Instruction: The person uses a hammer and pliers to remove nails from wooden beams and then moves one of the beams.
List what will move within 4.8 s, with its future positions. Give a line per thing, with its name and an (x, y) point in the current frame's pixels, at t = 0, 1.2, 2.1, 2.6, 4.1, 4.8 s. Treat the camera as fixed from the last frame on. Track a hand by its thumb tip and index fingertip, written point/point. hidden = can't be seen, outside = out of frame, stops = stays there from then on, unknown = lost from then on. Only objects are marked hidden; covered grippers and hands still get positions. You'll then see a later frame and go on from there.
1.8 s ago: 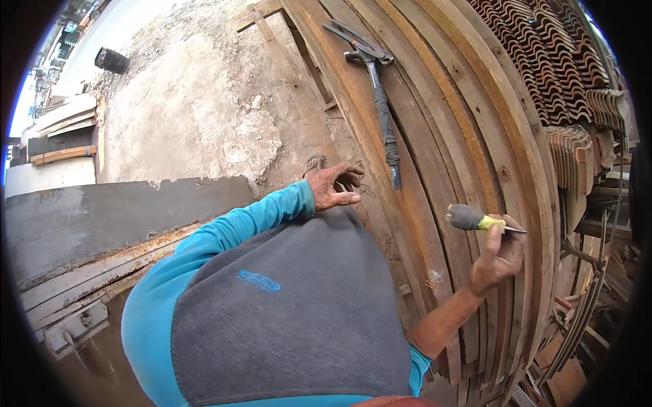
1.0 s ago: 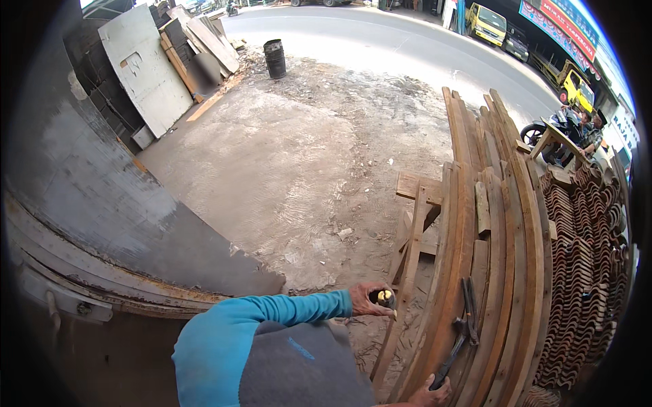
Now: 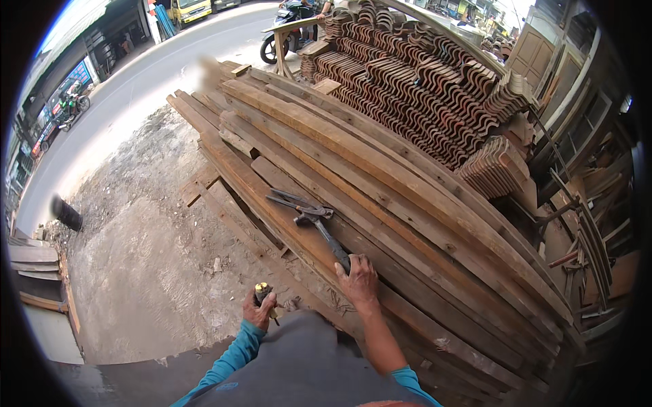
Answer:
chisel with yellow handle wrapped in black rubber: (265, 298) (245, 230) (249, 232) (236, 243) (247, 230) (258, 237)
claw hammer with black wrapped handle: (330, 241) (331, 256) (308, 235) (306, 243) (304, 256) (292, 248)
left hand: (272, 295)/(268, 292) (254, 228)/(250, 226) (262, 231)/(257, 231) (247, 234)/(247, 244) (256, 225)/(254, 228) (271, 238)/(266, 237)
right hand: (339, 265)/(352, 259) (327, 270)/(332, 270) (296, 252)/(303, 250) (292, 258)/(308, 268) (298, 270)/(309, 278) (285, 266)/(296, 256)

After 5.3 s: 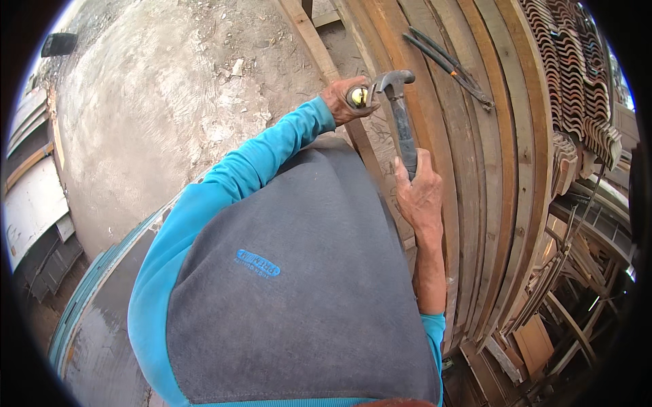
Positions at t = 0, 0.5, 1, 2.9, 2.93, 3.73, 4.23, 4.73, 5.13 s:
chisel with yellow handle wrapped in black rubber: (358, 98) (360, 102) (362, 97) (343, 67) (344, 69) (362, 81) (362, 89) stops
claw hammer with black wrapped handle: (405, 140) (397, 150) (395, 149) (423, 169) (423, 169) (493, 174) (538, 163) (483, 129) (395, 141)
left hand: (379, 105)/(369, 92) (378, 118)/(369, 108) (378, 114)/(373, 106) (364, 74)/(359, 72) (364, 76)/(359, 74) (381, 102)/(368, 93) (378, 102)/(370, 92) (375, 104)/(369, 94) (382, 108)/(381, 96)
right hand: (400, 163)/(415, 153) (394, 175)/(406, 170) (396, 172)/(407, 167) (409, 178)/(413, 186) (409, 179)/(412, 186) (446, 176)/(446, 172) (502, 167)/(488, 157) (460, 155)/(459, 152) (394, 160)/(405, 156)

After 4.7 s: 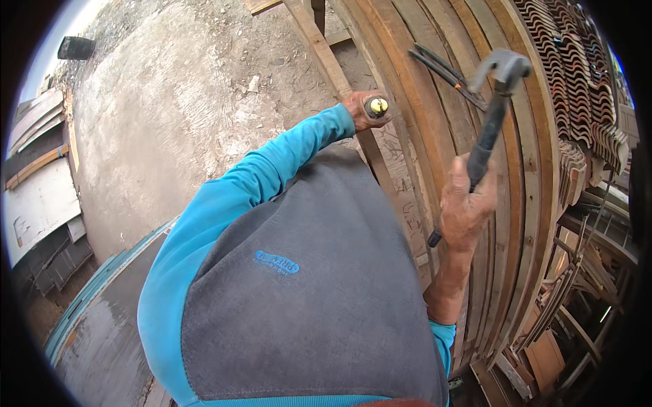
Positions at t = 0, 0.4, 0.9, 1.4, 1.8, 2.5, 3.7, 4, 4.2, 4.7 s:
chisel with yellow handle wrapped in black rubber: (376, 107) (376, 106) (373, 108) (353, 88) (358, 90) (372, 109) (378, 121) (375, 115) (382, 125) (395, 147)
claw hammer with black wrapped handle: (486, 140) (406, 156) (399, 156) (406, 191) (414, 198) (419, 205) (378, 197) (380, 198) (383, 201) (389, 208)
left hand: (387, 121)/(381, 111) (394, 124)/(392, 112) (388, 128)/(388, 114) (366, 103)/(366, 93) (375, 103)/(371, 98) (385, 118)/(379, 115) (397, 103)/(380, 119) (391, 93)/(378, 115) (394, 107)/(380, 121) (406, 131)/(390, 135)
right hand: (465, 165)/(465, 163) (405, 173)/(415, 170) (396, 179)/(410, 175) (394, 212)/(402, 213) (402, 216)/(407, 216) (407, 212)/(415, 216) (383, 217)/(390, 207) (382, 219)/(390, 207) (384, 220)/(394, 209) (387, 224)/(398, 211)

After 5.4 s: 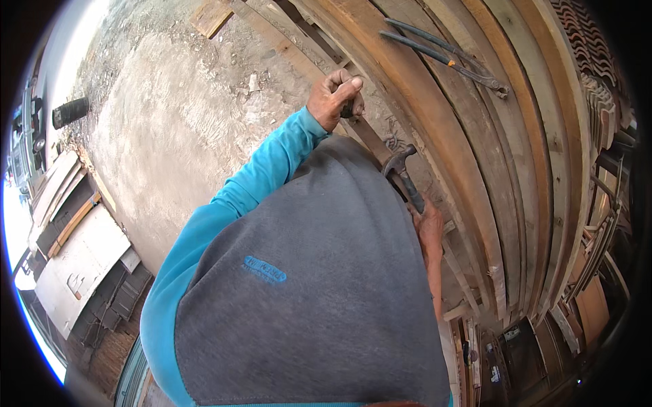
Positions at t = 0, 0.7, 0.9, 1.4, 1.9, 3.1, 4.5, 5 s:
chisel with yellow handle wrapped in black rubber: (347, 107) (389, 151) (374, 150) (329, 72) (248, 27) (286, 21) (293, 27) (299, 25)
claw hammer with black wrapped handle: (412, 191) (412, 190) (413, 189) (415, 193) (424, 163) (399, 79) (529, 82) hidden
left hand: (364, 83)/(357, 95) (401, 159)/(392, 141) (389, 169)/(386, 141) (356, 83)/(329, 58) (256, 22)/(253, 20) (298, 21)/(285, 12) (313, 31)/(305, 23) (317, 28)/(308, 25)
right hand: (410, 207)/(420, 192) (410, 206)/(420, 193) (411, 205)/(421, 192) (414, 205)/(422, 192) (413, 183)/(424, 175) (389, 102)/(395, 111) (388, 47)/(397, 47) unknown

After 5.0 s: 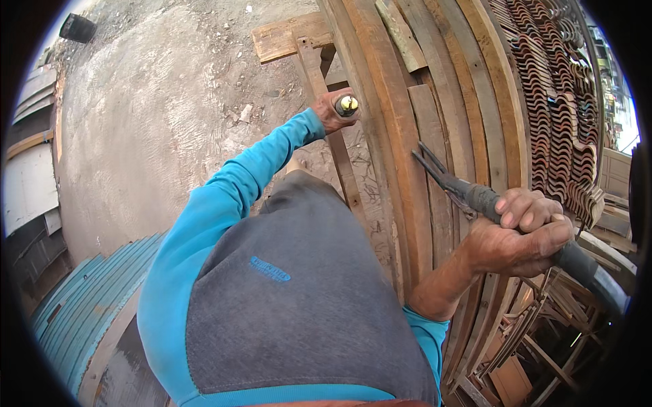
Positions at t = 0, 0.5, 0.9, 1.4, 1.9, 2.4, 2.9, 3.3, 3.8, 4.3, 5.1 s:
chisel with yellow handle wrapped in black rubber: (346, 106) (347, 108) (344, 108) (345, 115) (341, 113) (352, 159) (313, 92) (343, 162) (333, 197) (337, 210) (295, 196)
claw hammer with black wrapped handle: (555, 247) (569, 227) (404, 147) (382, 170) (367, 231) (360, 230) (362, 233) (376, 255) (383, 263) (437, 257) (437, 257)
long black-handled pincer pliers: (438, 173) (438, 173) (438, 173) (438, 173) (438, 173) (438, 173) (438, 173) (438, 173) (438, 173) (438, 173) (441, 202)
left hand: (359, 117)/(353, 109) (360, 118)/(353, 111) (357, 125)/(350, 117) (356, 123)/(352, 112) (362, 111)/(356, 114) (360, 160)/(355, 152) (322, 82)/(314, 79) (356, 175)/(349, 154) (341, 204)/(340, 185) (346, 215)/(344, 200) (313, 194)/(306, 186)
right hand: (533, 200)/(517, 200) (535, 193)/(514, 199) (396, 164)/(400, 170) (376, 182)/(386, 185) (365, 246)/(377, 243) (359, 246)/(368, 243) (358, 247)/(368, 240) (363, 262)/(370, 267) (374, 273)/(381, 272) (438, 266)/(454, 260) (426, 199)/(430, 187)

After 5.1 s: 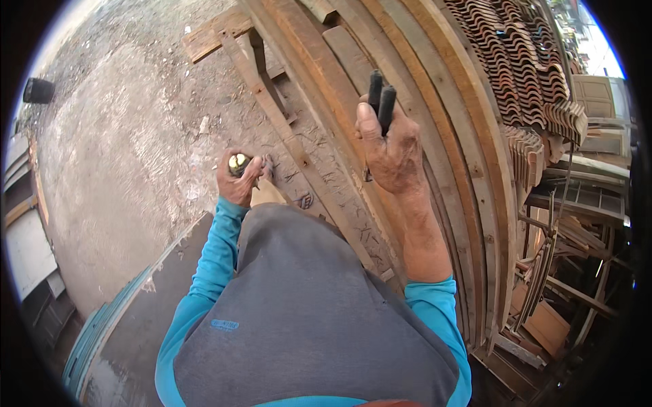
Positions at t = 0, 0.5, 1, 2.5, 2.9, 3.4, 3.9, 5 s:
chisel with yellow handle wrapped in black rubber: (241, 166) (302, 137) (299, 150) (302, 135) (315, 153) (297, 127) (294, 170) (295, 160)
long black-handled pincer pliers: (379, 114) (322, 147) (320, 157) (288, 118) (304, 139) (296, 113) (296, 152) (308, 154)
left hand: (258, 159)/(251, 154) (320, 145)/(312, 131) (314, 153)/(307, 140) (317, 143)/(288, 104) (324, 156)/(309, 137) (314, 133)/(297, 118) (306, 175)/(294, 152) (307, 163)/(305, 146)
right hand: (357, 112)/(364, 106) (344, 140)/(335, 117) (344, 152)/(333, 133) (276, 88)/(276, 97) (291, 109)/(288, 121) (282, 74)/(282, 86) (301, 110)/(295, 123) (316, 142)/(305, 126)

